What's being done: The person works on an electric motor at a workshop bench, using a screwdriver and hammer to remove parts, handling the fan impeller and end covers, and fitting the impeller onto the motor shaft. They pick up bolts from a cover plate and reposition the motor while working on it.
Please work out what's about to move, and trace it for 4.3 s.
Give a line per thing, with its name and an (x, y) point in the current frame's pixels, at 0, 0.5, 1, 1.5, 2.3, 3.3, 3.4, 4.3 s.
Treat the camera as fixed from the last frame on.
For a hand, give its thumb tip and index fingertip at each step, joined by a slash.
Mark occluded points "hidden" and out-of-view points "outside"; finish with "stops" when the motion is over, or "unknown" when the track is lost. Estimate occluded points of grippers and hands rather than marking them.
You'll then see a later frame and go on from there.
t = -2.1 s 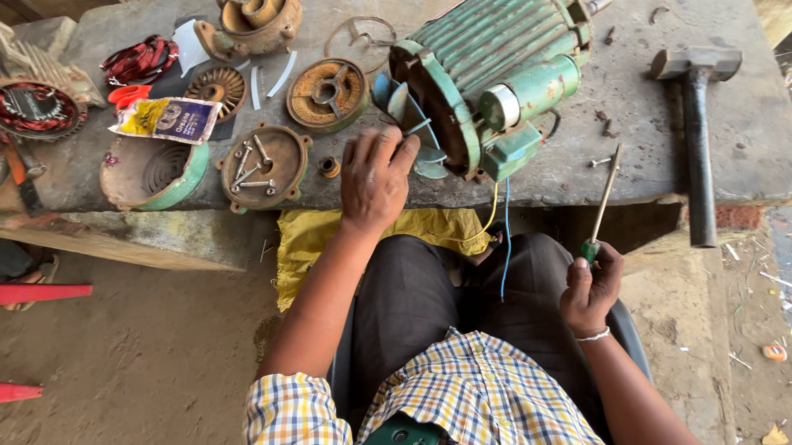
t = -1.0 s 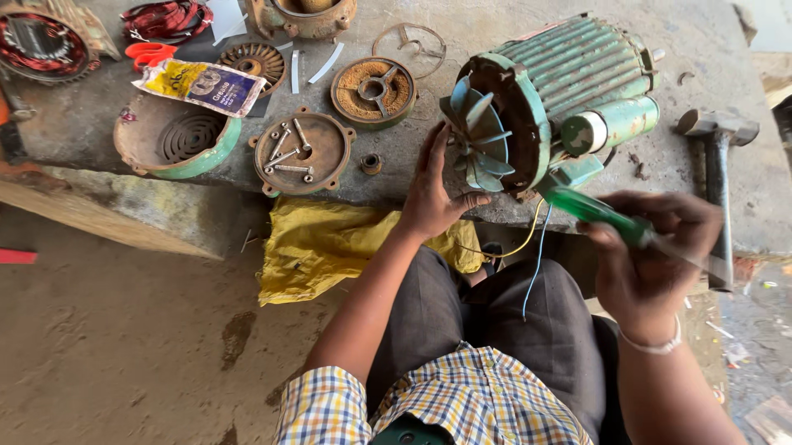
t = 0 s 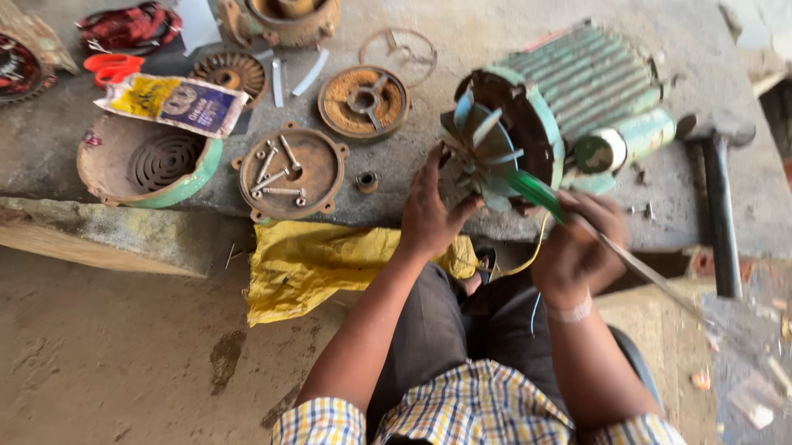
green-handled screwdriver: (588, 229) (589, 248) (613, 250) (589, 258) (578, 269) (564, 333) stops
left hand: (482, 198)/(434, 142) (484, 201)/(429, 140) (485, 203)/(427, 141) (483, 201)/(426, 139) (485, 200)/(424, 139) (486, 189)/(480, 137) (464, 155)/(434, 128) (467, 192)/(464, 130)
right hand: (583, 228)/(578, 207) (588, 228)/(574, 207) (577, 221)/(567, 198) (574, 242)/(574, 233) (556, 237)/(554, 218) (551, 320)/(546, 312) stops

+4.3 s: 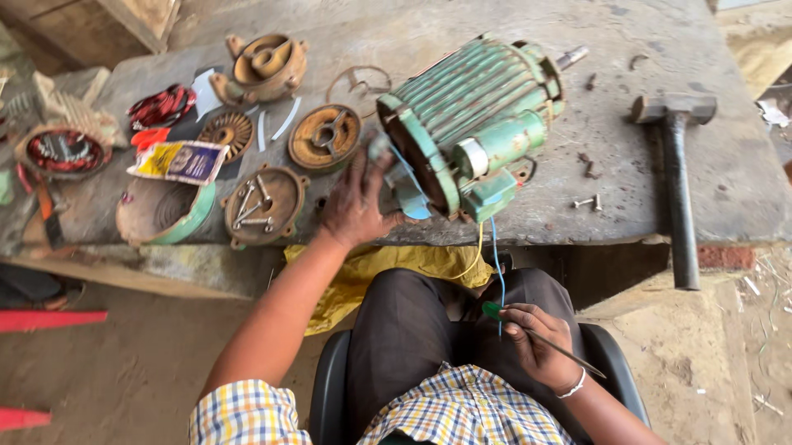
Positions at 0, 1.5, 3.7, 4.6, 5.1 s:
green electric motor: (470, 121) (470, 121) hidden (449, 141) (453, 147)
green-handled screwdriver: (530, 333) (599, 71) stops
left hand: (406, 205)/(384, 151) (350, 242)/(345, 229) unknown
right hand: (507, 322)/(504, 313) (623, 1)/(602, 7) (474, 319)/(472, 308) (469, 332)/(468, 321) (468, 331)/(468, 320)

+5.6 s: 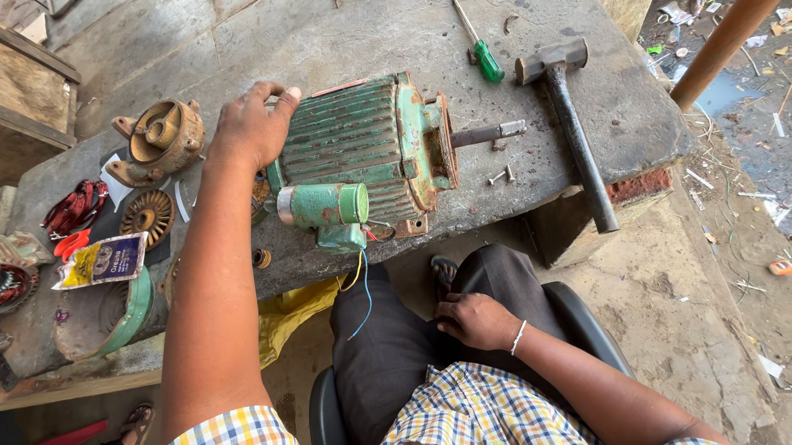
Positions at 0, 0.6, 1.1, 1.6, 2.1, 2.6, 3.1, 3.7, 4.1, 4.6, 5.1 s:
left hand: (295, 92)/(279, 91) (288, 86)/(272, 84) (296, 92)/(289, 92) (298, 63)/(263, 44) (339, 90)/(320, 79) (326, 73)/(313, 75) (320, 90)/(316, 85) (299, 58)/(272, 42) (314, 77)/(304, 68) (325, 50)/(278, 38) (336, 61)/(335, 58)
right hand: (442, 329)/(440, 317) (442, 325)/(440, 315) (443, 322)/(441, 313) (456, 297)/(454, 289) (435, 282)/(430, 274) (432, 288)/(431, 285) (431, 293)/(431, 291) (429, 301)/(430, 297) (428, 299)/(429, 293) (438, 293)/(437, 288) (474, 267)/(475, 259)

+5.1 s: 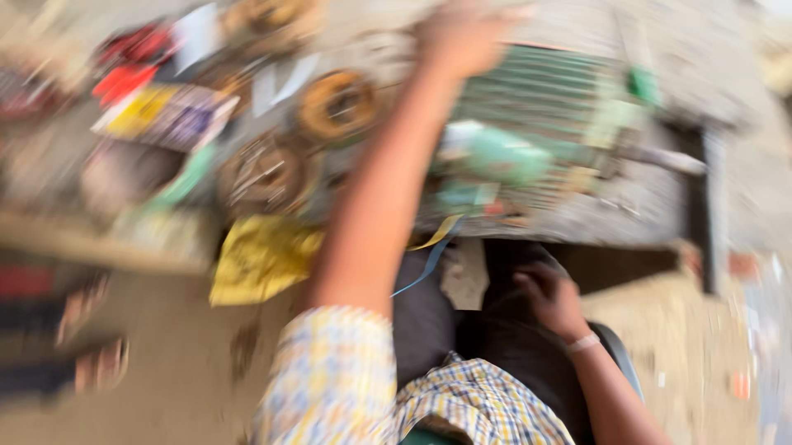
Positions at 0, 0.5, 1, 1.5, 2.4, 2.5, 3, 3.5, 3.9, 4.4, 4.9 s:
left hand: (513, 22)/(508, 19) (487, 24)/(442, 29) (484, 32)/(442, 39) (490, 35)/(447, 35) (485, 28)/(440, 37) (487, 30)/(444, 34) (487, 37)/(449, 38) (487, 29)/(441, 25) (482, 22)/(433, 20) (483, 28)/(442, 31) (478, 27)/(444, 33)
right hand: (524, 279)/(524, 272) (499, 294)/(501, 286) (498, 297)/(498, 287) (498, 298)/(498, 286) (497, 300)/(497, 290) stops

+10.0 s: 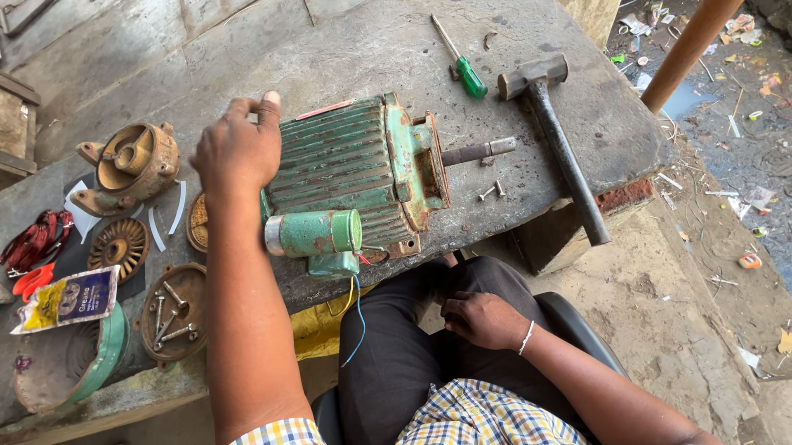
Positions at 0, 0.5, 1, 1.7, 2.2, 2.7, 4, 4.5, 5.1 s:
brass vaned impeller: (116, 250) (116, 250) (116, 250) (116, 250) (116, 250) (116, 250) (111, 241) (112, 275) (115, 369)
small piece of sandpaper: hidden hidden hidden hidden hidden (383, 361) (419, 317) (419, 315) (394, 289)
left hand: (273, 98)/(253, 108) (274, 98)/(257, 119) (278, 97)/(265, 117) (301, 337)/(298, 333) (372, 399)/(355, 396) (377, 358)/(375, 349) (128, 245)/(116, 242) unknown
right hand: (449, 327)/(447, 313) (450, 327)/(447, 313) (449, 329)/(447, 315) (458, 310)/(451, 300) (351, 334)/(328, 384) (414, 308)/(388, 330) (429, 298)/(419, 306) (425, 296)/(416, 306) (439, 376)/(404, 302)

